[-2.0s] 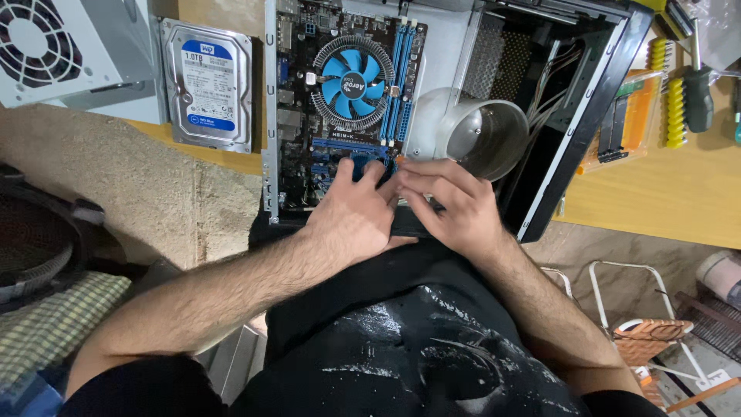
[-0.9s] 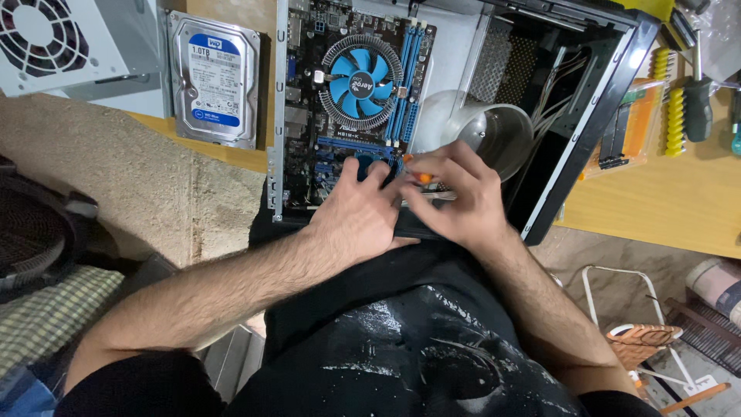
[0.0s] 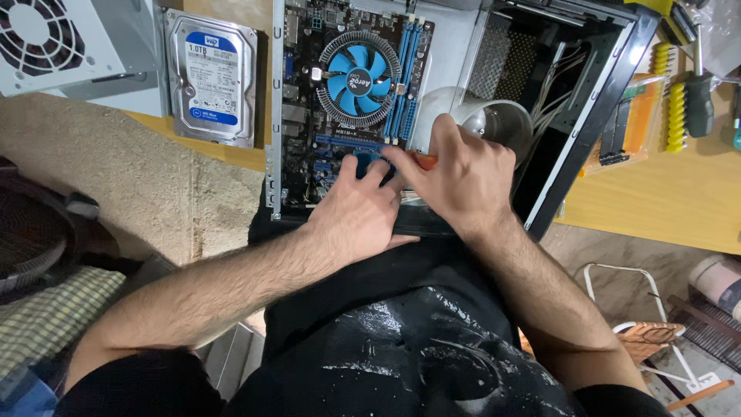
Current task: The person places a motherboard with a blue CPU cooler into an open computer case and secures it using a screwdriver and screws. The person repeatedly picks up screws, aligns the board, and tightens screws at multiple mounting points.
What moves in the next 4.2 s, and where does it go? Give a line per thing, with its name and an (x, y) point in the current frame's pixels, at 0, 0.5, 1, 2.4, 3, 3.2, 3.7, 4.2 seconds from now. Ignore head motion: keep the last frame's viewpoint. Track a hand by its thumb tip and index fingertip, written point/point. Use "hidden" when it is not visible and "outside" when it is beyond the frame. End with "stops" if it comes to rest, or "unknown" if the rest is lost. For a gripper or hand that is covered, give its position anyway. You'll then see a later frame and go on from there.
orange and red screwdriver: (423, 161) (477, 227) (474, 237) (537, 190) (536, 189) (537, 186) (540, 175) (534, 161)
left hand: (416, 236)/(388, 197) (424, 231)/(393, 171) (405, 217)/(394, 201) (462, 195)/(466, 176) (460, 182)/(467, 166) (459, 181)/(467, 166) (461, 182)/(465, 169) (464, 184)/(467, 171)
right hand: (392, 147)/(442, 163) (491, 212)/(509, 231) (499, 224)/(508, 241) (545, 201)/(567, 203) (538, 196)/(559, 198) (536, 195)/(558, 196) (531, 181)/(550, 181) (525, 170)/(543, 171)

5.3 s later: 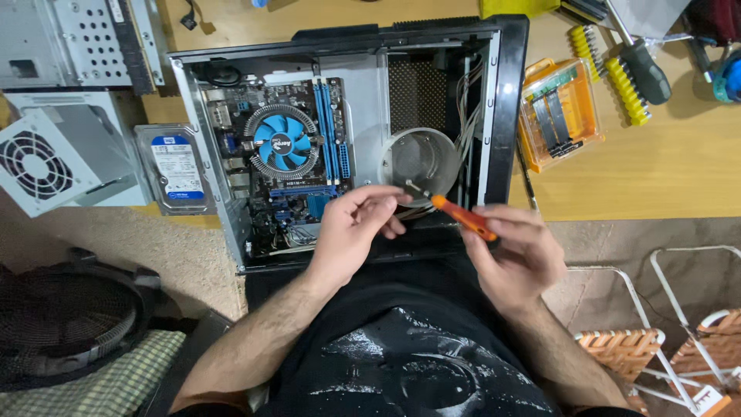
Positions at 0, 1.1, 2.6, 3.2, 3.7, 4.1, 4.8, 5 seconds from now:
orange and red screwdriver: (454, 211) (438, 246) (464, 300) (467, 294) (462, 297) (451, 303) (447, 294) (444, 287)
small silver screw: (409, 182) (401, 217) (404, 288) (405, 275) (400, 275) (391, 271) (387, 269) (384, 265)
left hand: (395, 204)/(402, 194) (396, 215)/(405, 208) (409, 285)/(421, 280) (401, 282)/(406, 249) (395, 273)/(400, 263) (389, 270)/(396, 263) (379, 276)/(385, 261) (373, 293)/(375, 285)
right hand: (460, 228)/(484, 223) (448, 270)/(472, 271) (479, 312)/(510, 302) (491, 307)/(520, 297) (485, 309)/(516, 301) (465, 319)/(499, 312) (462, 312)/(497, 308) (464, 304)/(501, 301)

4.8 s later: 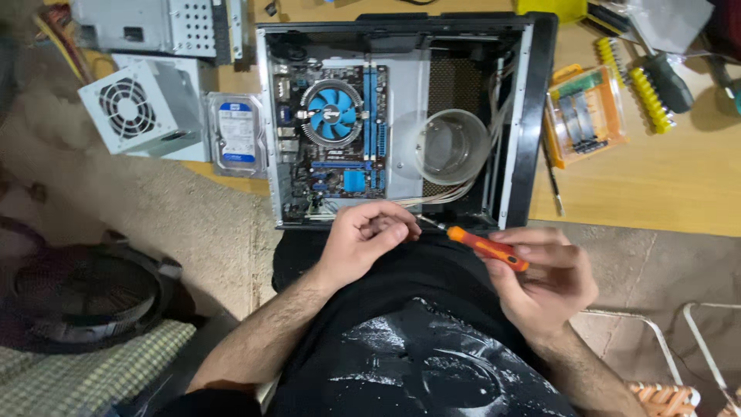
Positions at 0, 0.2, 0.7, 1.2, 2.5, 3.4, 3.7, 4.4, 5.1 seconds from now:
orange and red screwdriver: (472, 241) (469, 234) (389, 190) (298, 190) (285, 195) (282, 202) stops
left hand: (408, 227)/(414, 218) (399, 248)/(403, 241) (406, 241)/(411, 204) (352, 246)/(356, 233) (291, 221)/(280, 227) (279, 199)/(272, 200) (282, 201)/(269, 201) (283, 202)/(272, 201) (287, 206)/(275, 200)
right hand: (486, 258)/(519, 255) (488, 249)/(523, 248) (401, 195)/(425, 183) (305, 196)/(300, 184) (288, 203)/(277, 198) (280, 202)/(271, 195) (284, 202)/(284, 196) (286, 204)/(288, 200) (286, 208)/(281, 194)

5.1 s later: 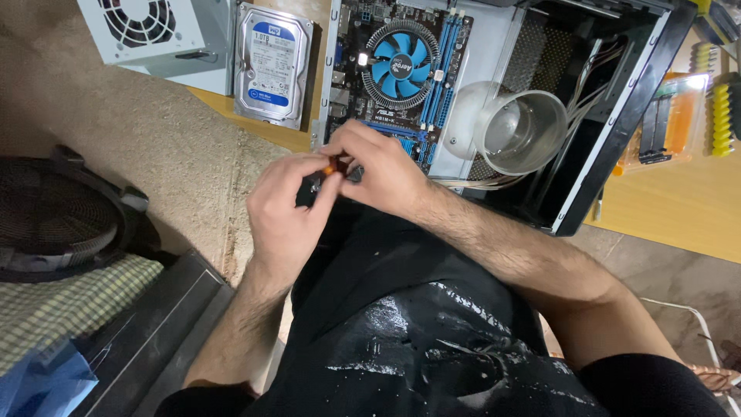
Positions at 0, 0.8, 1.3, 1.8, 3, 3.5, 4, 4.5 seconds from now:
orange and red screwdriver: (333, 168) (334, 168) (337, 169) (338, 167) (527, 228) (558, 214) (591, 189) (533, 150)
left hand: (337, 172)/(328, 165) (340, 167)/(328, 163) (339, 169)/(342, 161) (335, 169)/(335, 161) (473, 221)/(477, 224) (504, 210)/(505, 200) (488, 185)/(484, 181) (486, 180)/(479, 179)
right hand: (328, 172)/(329, 156) (328, 171)/(335, 158) (328, 175)/(327, 156) (331, 174)/(333, 154) (542, 234)/(541, 219) (580, 220)/(601, 204) (590, 198)/(621, 193) (528, 165)/(547, 159)

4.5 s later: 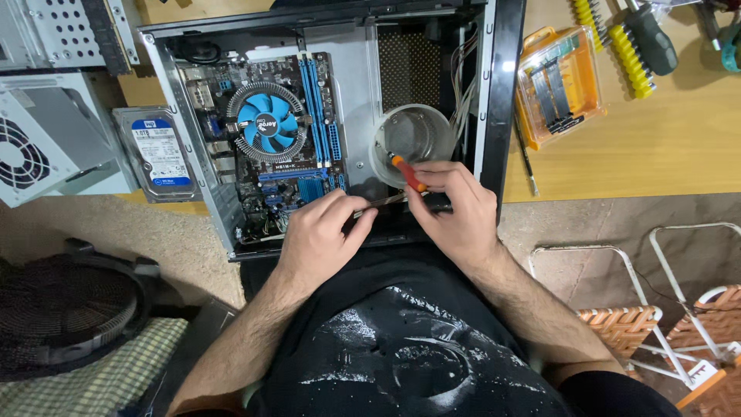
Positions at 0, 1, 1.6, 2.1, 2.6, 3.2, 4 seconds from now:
orange and red screwdriver: (403, 169) (441, 205) (427, 242) (419, 247) (418, 249) (412, 275) (378, 300)
small silver screw: hidden (390, 183) (368, 221) (362, 220) (359, 220) (355, 251) (330, 275)
left hand: (372, 208)/(366, 209) (362, 203)/(368, 185) (363, 219)/(378, 208) (359, 221)/(368, 211) (356, 217)/(366, 211) (350, 251)/(359, 245) (331, 274)/(340, 266)
right hand: (406, 183)/(416, 176) (460, 226)/(484, 212) (445, 268)/(478, 256) (434, 269)/(466, 259) (437, 275)/(470, 265) (431, 297)/(458, 290) (392, 321)/(414, 312)

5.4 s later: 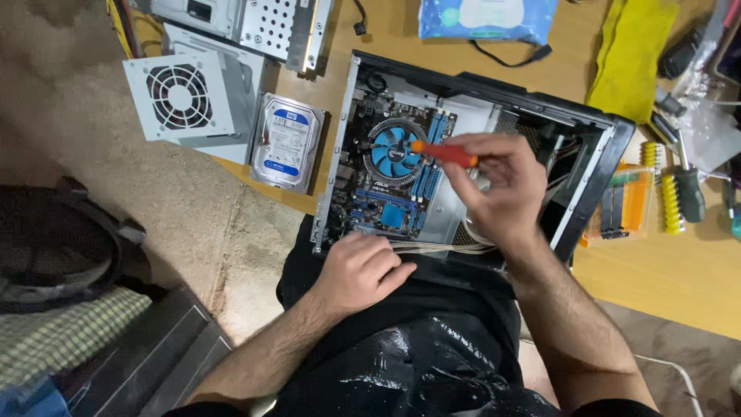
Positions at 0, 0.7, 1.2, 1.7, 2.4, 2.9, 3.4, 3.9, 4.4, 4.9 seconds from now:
orange and red screwdriver: (435, 151) (417, 107) (396, 99) (390, 102) (384, 102) (382, 101) (376, 100) (380, 107) stops
left hand: (415, 262)/(393, 270) (375, 195)/(363, 192) (364, 185)/(354, 177) (364, 181)/(352, 175) (364, 180)/(352, 175) (364, 180)/(351, 175) (371, 125)/(357, 96) (378, 108)/(366, 93) stops
right hand: (446, 163)/(474, 149) (430, 115)/(450, 94) (403, 112)/(405, 93) (395, 111)/(395, 102) (390, 115)/(391, 111) (389, 110)/(388, 103) (388, 103)/(377, 94) (384, 106)/(378, 100) (376, 113)/(386, 106) (376, 109)/(386, 100)

